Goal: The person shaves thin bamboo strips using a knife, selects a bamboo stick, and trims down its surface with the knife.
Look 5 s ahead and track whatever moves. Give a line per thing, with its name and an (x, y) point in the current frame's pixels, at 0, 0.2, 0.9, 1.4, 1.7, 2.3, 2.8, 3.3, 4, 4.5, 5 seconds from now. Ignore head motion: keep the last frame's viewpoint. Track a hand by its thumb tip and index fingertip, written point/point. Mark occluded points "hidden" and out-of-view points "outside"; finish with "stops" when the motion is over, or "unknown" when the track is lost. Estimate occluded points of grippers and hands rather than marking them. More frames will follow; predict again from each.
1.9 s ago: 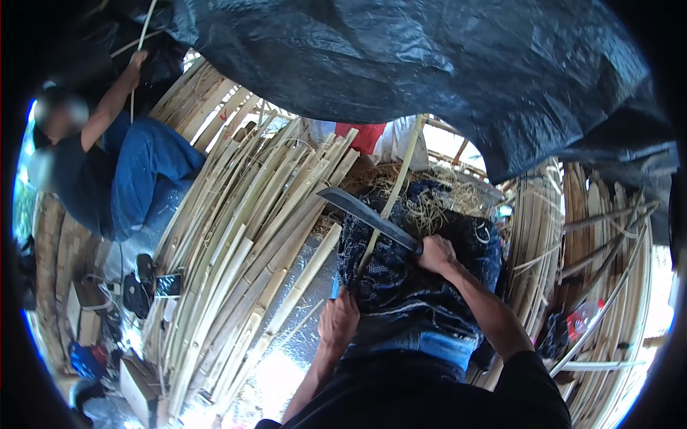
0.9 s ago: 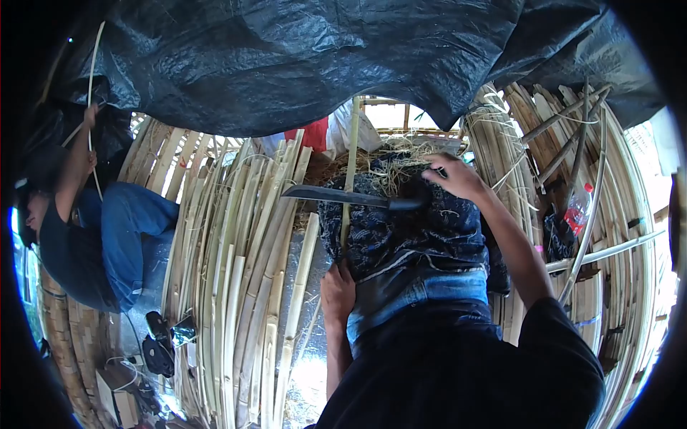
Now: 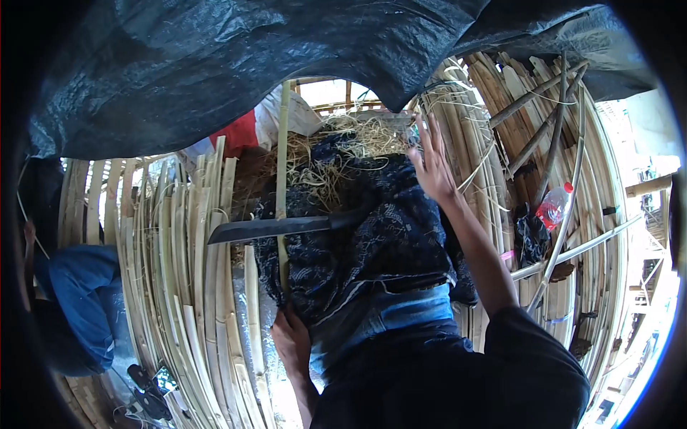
machete with black handle: (290, 226) (290, 226) (279, 229) (279, 231) (275, 234) (268, 300) (271, 229) (270, 230) (269, 284) (314, 133) (271, 293)
thin bamboo strip: (281, 193) (281, 190) (277, 191) (278, 194) (275, 198) (277, 199) (275, 200) (275, 205) stops
left hand: (290, 306)/(290, 312) (289, 307)/(290, 315) (284, 304)/(289, 311) (290, 306)/(288, 313) (287, 314)/(281, 318) (291, 311)/(285, 312) (294, 311)/(292, 315) (292, 311)/(292, 319) (296, 318)/(291, 316) (301, 321)/(291, 310) (302, 323)/(294, 316)
right hand: (410, 149)/(422, 117) (409, 239)/(414, 204) (332, 236)/(329, 209) (344, 236)/(337, 212) (336, 255)/(342, 233) (317, 296)/(330, 267) (317, 238)/(335, 217) (324, 251)/(336, 243) (323, 285)/(329, 259) (341, 164)/(354, 161) (321, 279)/(328, 254)

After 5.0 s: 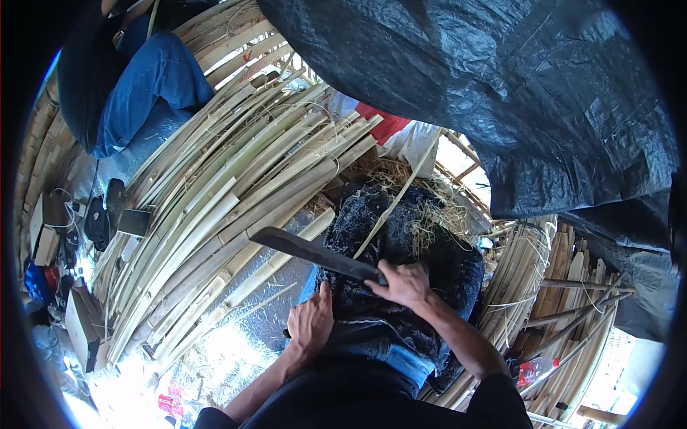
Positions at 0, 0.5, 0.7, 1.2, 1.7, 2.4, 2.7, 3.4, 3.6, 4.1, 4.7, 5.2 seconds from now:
machete with black handle: (322, 257) (365, 209) (318, 264) (365, 208) (344, 239) (474, 181) (349, 216) (352, 254) (355, 213) (335, 231) (295, 281) (368, 203)
right hand: (368, 283)/(388, 271) (392, 244)/(407, 245) (369, 275)/(388, 266) (394, 246)/(409, 243) (377, 274)/(394, 263) (466, 214)/(462, 229) (381, 268)/(390, 262) (374, 271)/(391, 257) (382, 254)/(398, 253) (372, 264)/(388, 253) (352, 286)/(368, 269) (394, 246)/(403, 244)

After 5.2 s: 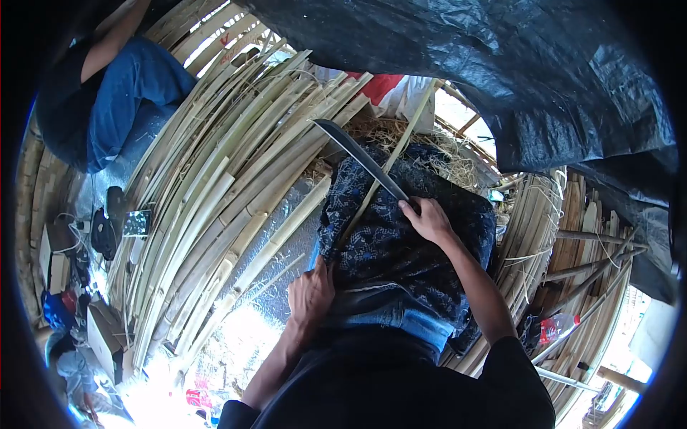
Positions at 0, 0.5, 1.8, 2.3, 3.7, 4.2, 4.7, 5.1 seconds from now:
machete with black handle: (367, 162) (371, 168) (364, 175) (367, 164) (381, 146) (364, 166) (424, 150) (434, 157)
left hand: (332, 266)/(320, 263) (331, 265)/(320, 260) (338, 271)/(326, 259) (344, 264)/(331, 251) (349, 252)/(338, 253) (339, 248)/(330, 252) (336, 253)/(320, 246) (335, 252)/(321, 248)
right hand: (400, 204)/(409, 201) (394, 214)/(400, 227) (397, 226)/(415, 230) (391, 223)/(397, 227) (394, 206)/(406, 204) (390, 212)/(402, 209) (429, 193)/(417, 215) (438, 186)/(427, 209)

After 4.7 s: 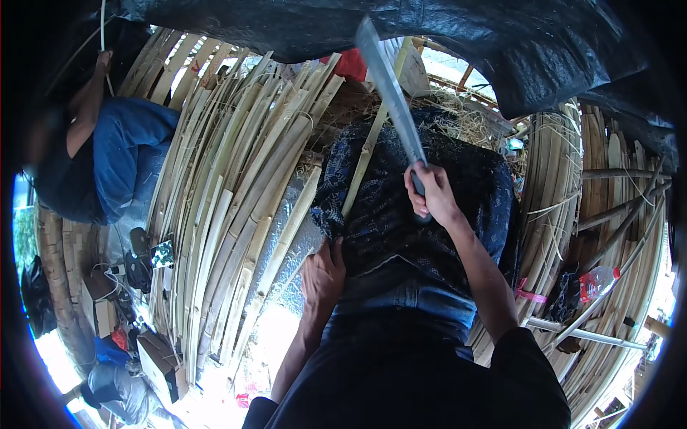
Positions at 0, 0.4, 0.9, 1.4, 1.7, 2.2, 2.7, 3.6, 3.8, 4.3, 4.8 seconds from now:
machete with black handle: (399, 116) (415, 120) (386, 137) (375, 148) (426, 120) (436, 122) (424, 125) (436, 122) (337, 191) (374, 164) (396, 158)
thin bamboo strip: (371, 139) (369, 145) (368, 138) (366, 135) (365, 140) (365, 137) (365, 135) (367, 126) (367, 126) (363, 134) (360, 139)
right hand: (416, 161)/(411, 187) (428, 150)/(421, 178) (413, 166)/(415, 192) (406, 178)/(414, 204) (437, 150)/(432, 178) (442, 148)/(435, 173) (436, 154)/(429, 181) (436, 153)/(422, 181) (376, 202)/(383, 236) (400, 182)/(396, 215) (419, 175)/(409, 206)

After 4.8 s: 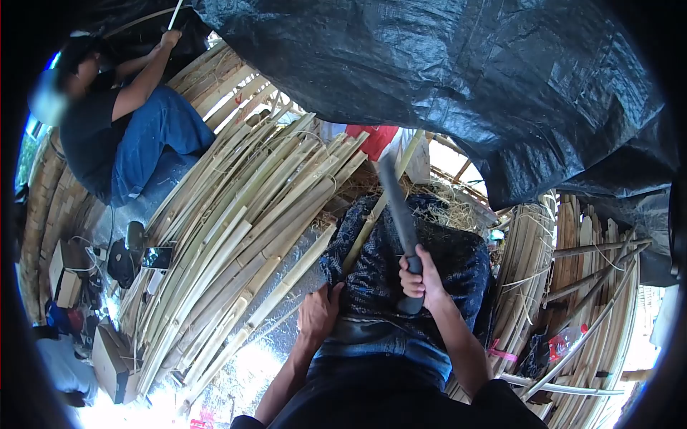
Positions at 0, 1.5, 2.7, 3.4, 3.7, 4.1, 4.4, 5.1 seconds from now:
machete with black handle: (405, 227) (375, 234) (416, 223) (394, 232) (392, 238) (388, 234) (447, 221) (417, 221)
right hand: (420, 244)/(409, 267) (401, 256)/(393, 283) (431, 243)/(416, 265) (415, 251)/(404, 275) (409, 259)/(399, 283) (409, 258)/(399, 282) (453, 244)/(434, 261) (435, 240)/(421, 263)

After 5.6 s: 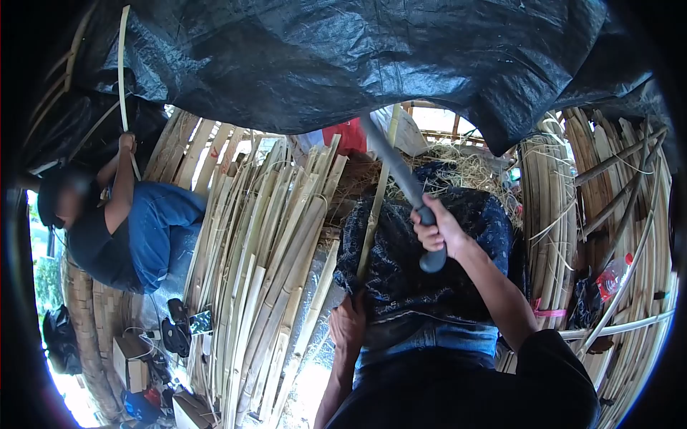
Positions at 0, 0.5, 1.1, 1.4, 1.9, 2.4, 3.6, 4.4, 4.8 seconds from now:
machete with black handle: (404, 180) (405, 183) (386, 215) (387, 214) (390, 211) (385, 214) (422, 185) (425, 259) (367, 325)
thin bamboo strip: (378, 198) (378, 198) (381, 194) (381, 191) (382, 190) (383, 196) (383, 209) (372, 280) (377, 259)
left hand: (361, 292)/(354, 299) (359, 292)/(352, 299) (357, 289)/(351, 296) (356, 289)/(350, 294) (357, 290)/(350, 298) (356, 289)/(351, 295) (343, 317)/(327, 320) (233, 374)/(219, 355) (164, 380)/(164, 366)
right hand: (427, 193)/(421, 222) (423, 195)/(422, 223) (409, 223)/(414, 249) (411, 220)/(419, 243) (412, 221)/(415, 249) (412, 223)/(422, 247) (400, 189)/(398, 188) (395, 254)/(403, 254) (323, 348)/(330, 354)

